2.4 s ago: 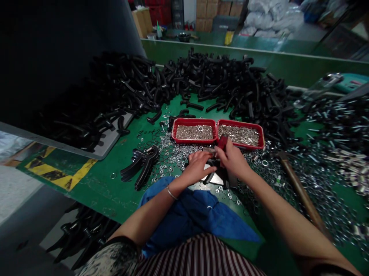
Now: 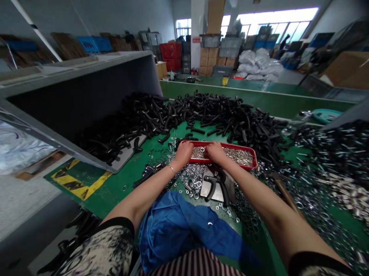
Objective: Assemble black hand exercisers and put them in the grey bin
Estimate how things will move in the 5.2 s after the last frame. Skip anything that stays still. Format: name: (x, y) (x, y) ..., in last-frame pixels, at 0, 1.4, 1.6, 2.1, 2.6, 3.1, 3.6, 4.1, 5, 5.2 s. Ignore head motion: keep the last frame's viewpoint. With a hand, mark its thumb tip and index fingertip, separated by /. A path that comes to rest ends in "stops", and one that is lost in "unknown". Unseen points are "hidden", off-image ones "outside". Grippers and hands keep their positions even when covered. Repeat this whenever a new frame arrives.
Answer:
wooden-handled hammer: (285, 193) (285, 193) (285, 193) (285, 193) (285, 193) (285, 193) (292, 187) (248, 188) (256, 199) (257, 200)
left hand: (193, 150)/(193, 150) (196, 152)/(196, 153) (190, 150)/(190, 151) (191, 150)/(191, 150) (191, 151)/(191, 152) (192, 151)/(191, 152) (192, 150)/(192, 150) (194, 147)/(194, 147) (216, 169)/(216, 170) (216, 169)/(215, 170)
right hand: (207, 151)/(208, 152) (231, 181)/(231, 181) (225, 181)/(226, 182) (219, 180)/(219, 182) (218, 180)/(218, 181) (235, 184)/(233, 180) (289, 190)/(294, 192) (245, 193)/(242, 185) (248, 194)/(247, 196) (248, 195)/(246, 196)

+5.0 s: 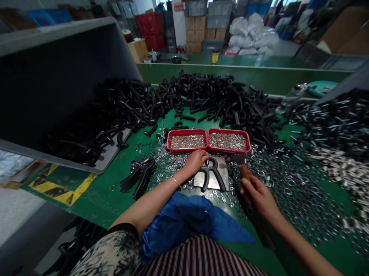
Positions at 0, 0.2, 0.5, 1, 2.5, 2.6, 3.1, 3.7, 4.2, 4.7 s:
wooden-handled hammer: (248, 189) (248, 189) (245, 187) (226, 166) hidden (274, 202) stops
black hand exerciser: (212, 172) (212, 172) (211, 172) (211, 172) (135, 174) (134, 174) (118, 174) stops
left hand: (208, 156)/(209, 157) (208, 157)/(208, 158) (209, 160)/(209, 158) (207, 177)/(208, 172) (126, 183)/(127, 177) (129, 182)/(127, 174) (113, 180)/(113, 177) (168, 170)/(171, 169) (146, 134)/(151, 133) (153, 137)/(154, 134)
right hand: (242, 180)/(241, 181) (241, 181)/(239, 181) (239, 181)/(236, 179) (224, 167)/(223, 164) unknown

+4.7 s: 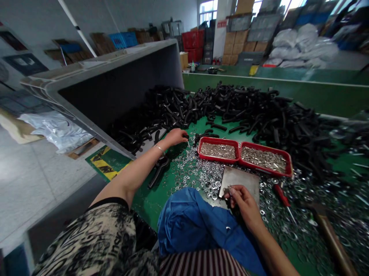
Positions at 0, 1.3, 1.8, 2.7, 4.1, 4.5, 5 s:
black exerciser handle with slot: (184, 136) (197, 181) (222, 167) (237, 181) (245, 193) (227, 172) (257, 182)
small metal spring: (231, 191) (244, 196) (244, 196) (254, 190) (256, 178) (233, 156) (251, 166)
left hand: (186, 141)/(186, 137) (200, 175)/(203, 175) (229, 172)/(229, 170) (253, 186)/(249, 186) (263, 187)/(262, 190) (237, 162)/(234, 161) (261, 168)/(261, 172)
right hand: (232, 189)/(230, 191) (245, 194)/(245, 193) (249, 195)/(248, 191) (257, 188)/(253, 188) (258, 175)/(255, 176) (228, 229)/(230, 229) (238, 222)/(236, 221)

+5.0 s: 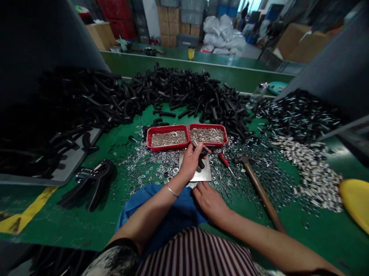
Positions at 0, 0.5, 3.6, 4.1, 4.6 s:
black exerciser handle with slot: (202, 156) (197, 158) (180, 202) (180, 203) (163, 198)
small metal spring: (195, 144) (194, 148) hidden (178, 180) (153, 180)
right hand: (197, 195)/(196, 195) (201, 153)/(202, 153) (189, 227)/(194, 210) (189, 217)/(191, 212) (174, 209)/(171, 202)

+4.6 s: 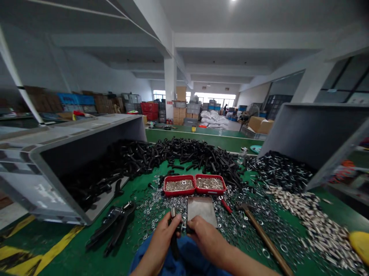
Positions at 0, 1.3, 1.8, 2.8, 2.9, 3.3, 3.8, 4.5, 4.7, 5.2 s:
wooden-handled hammer: (262, 235) (262, 235) (262, 235) (262, 235) (262, 235) (262, 235) (259, 229) (262, 229) (247, 225) (242, 232)
black exerciser handle with slot: (178, 232) (215, 229) (213, 221) (204, 219) (205, 218) (199, 220) (196, 214) (200, 215) stops
small metal spring: (173, 212) (215, 219) (210, 210) (202, 204) (203, 204) (208, 207) stops
left hand: (182, 214)/(182, 218) (218, 217)/(219, 218) (214, 212)/(214, 213) (205, 205)/(206, 208) (205, 206)/(205, 208) (209, 210)/(205, 207) (203, 183)/(204, 185) (202, 203)/(202, 205) stops
right hand: (189, 235)/(187, 229) (220, 217)/(215, 235) (219, 218)/(216, 237) (208, 215)/(207, 224) (207, 217)/(210, 224) (219, 228)/(215, 230) (257, 233)/(256, 227) (247, 210)/(249, 216) (236, 211)/(236, 215) (232, 223)/(233, 225)

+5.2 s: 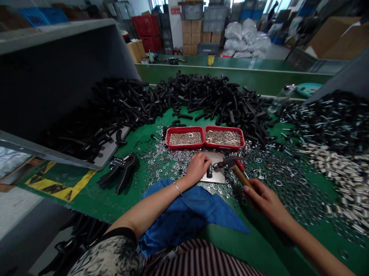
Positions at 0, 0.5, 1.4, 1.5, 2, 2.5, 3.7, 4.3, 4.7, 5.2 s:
wooden-handled hammer: (254, 194) (250, 186) (271, 186) (271, 186) (271, 186) (271, 186) (271, 186) hidden hidden hidden
black exerciser handle with slot: (208, 171) (207, 169) (214, 177) (217, 172) (222, 173) (222, 180) (219, 195) (206, 172) stops
black curved exerciser handle: hidden hidden hidden hidden (175, 116) (202, 170) (213, 177) (202, 160) (202, 160) (205, 161)
small metal spring: (216, 166) (216, 166) (230, 177) (231, 179) (239, 164) hidden (227, 175) (213, 169) stops
left hand: (210, 161)/(209, 163) (215, 178)/(210, 158) (217, 184)/(214, 159) (198, 143)/(198, 138) (177, 121)/(174, 118) (209, 157)/(209, 161) (222, 188)/(215, 172) (212, 147)/(207, 147) (215, 136)/(214, 138) (210, 153)/(209, 153)
right hand: (245, 188)/(244, 187) (245, 185)/(242, 168) (225, 178)/(224, 173) (228, 181)/(226, 174) (234, 162)/(235, 158) (222, 162)/(217, 169) (220, 176)/(215, 178) (228, 138)/(228, 140) (219, 137)/(221, 138) (222, 135)/(224, 135)

